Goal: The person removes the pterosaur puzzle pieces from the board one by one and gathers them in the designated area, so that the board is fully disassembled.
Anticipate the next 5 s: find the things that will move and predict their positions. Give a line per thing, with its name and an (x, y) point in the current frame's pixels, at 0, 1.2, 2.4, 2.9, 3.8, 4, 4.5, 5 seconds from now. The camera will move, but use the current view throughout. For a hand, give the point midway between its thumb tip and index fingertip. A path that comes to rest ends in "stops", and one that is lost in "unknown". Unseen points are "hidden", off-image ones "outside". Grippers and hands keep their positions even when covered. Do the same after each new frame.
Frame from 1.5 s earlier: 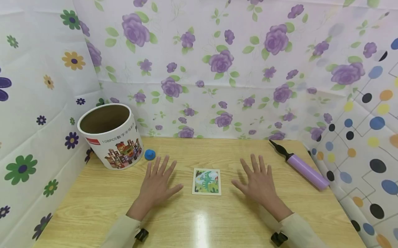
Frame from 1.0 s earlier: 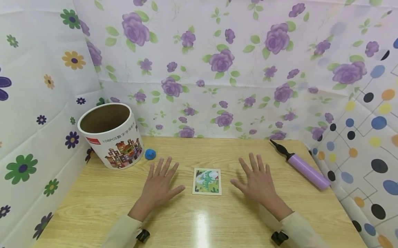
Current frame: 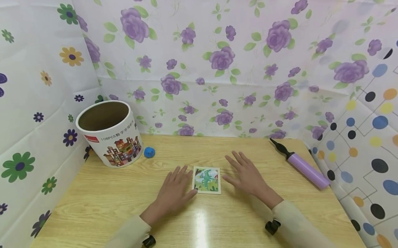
puzzle piece with dark green corner: (199, 172) (199, 172) (199, 172) (199, 172) (198, 171) (199, 171) (199, 170) (207, 166)
left hand: (192, 179) (213, 188) (214, 190) unknown
right hand: (222, 164) (207, 160) (195, 170) (195, 171) (195, 170) (195, 170) (196, 167) (206, 161)

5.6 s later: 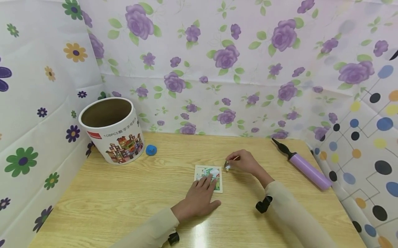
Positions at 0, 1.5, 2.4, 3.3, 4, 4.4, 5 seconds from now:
right hand: (224, 160) (226, 161) (204, 164) (201, 170) (202, 168) stops

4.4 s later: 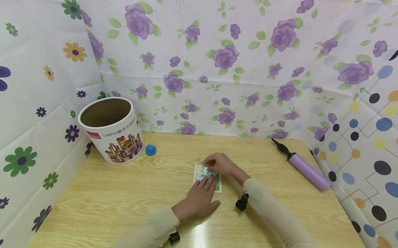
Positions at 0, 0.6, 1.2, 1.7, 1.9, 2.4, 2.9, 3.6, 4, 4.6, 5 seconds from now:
teal and white puzzle piece: (206, 169) (205, 169) (206, 169) (216, 167) (224, 167) (236, 167) (241, 169) stops
right hand: (203, 165) (203, 166) (203, 165) (214, 162) (221, 162) (233, 163) (238, 165) (238, 165) (236, 164) (221, 162) (213, 166)

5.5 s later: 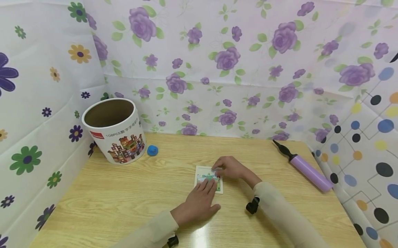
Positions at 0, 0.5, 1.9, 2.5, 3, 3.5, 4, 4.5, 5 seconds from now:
pale blue puzzle piece with red spot: (217, 172) (217, 171) (229, 169) (246, 170) (254, 171) stops
right hand: (211, 170) (211, 172) (225, 164) (242, 164) (250, 165) (248, 166) (247, 165) (238, 163) (220, 163)

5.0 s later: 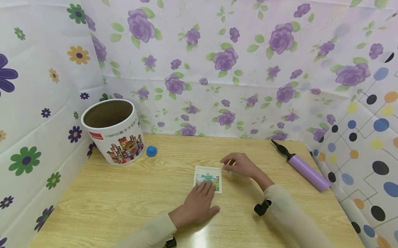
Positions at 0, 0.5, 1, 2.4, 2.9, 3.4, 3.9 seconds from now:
white and light blue puzzle piece: (200, 179) (200, 179) (200, 179) (200, 177) (202, 175) (208, 172) (223, 174)
right hand: (219, 163) (206, 167) (197, 171) (195, 175) (196, 173) (203, 167) (218, 168)

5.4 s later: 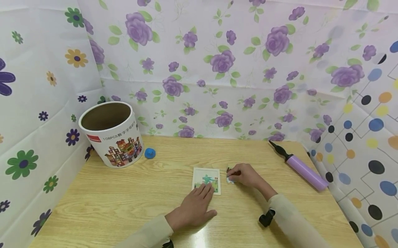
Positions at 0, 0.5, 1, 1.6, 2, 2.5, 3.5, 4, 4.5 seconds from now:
teal pterosaur body puzzle piece: (207, 180) (207, 180) (207, 180) (207, 180) (207, 180) (206, 181) (208, 179) (218, 175) (233, 175)
right hand: (225, 175) (219, 171) (208, 172) (203, 175) (204, 175) (204, 175) (205, 172) (217, 169) (231, 169)

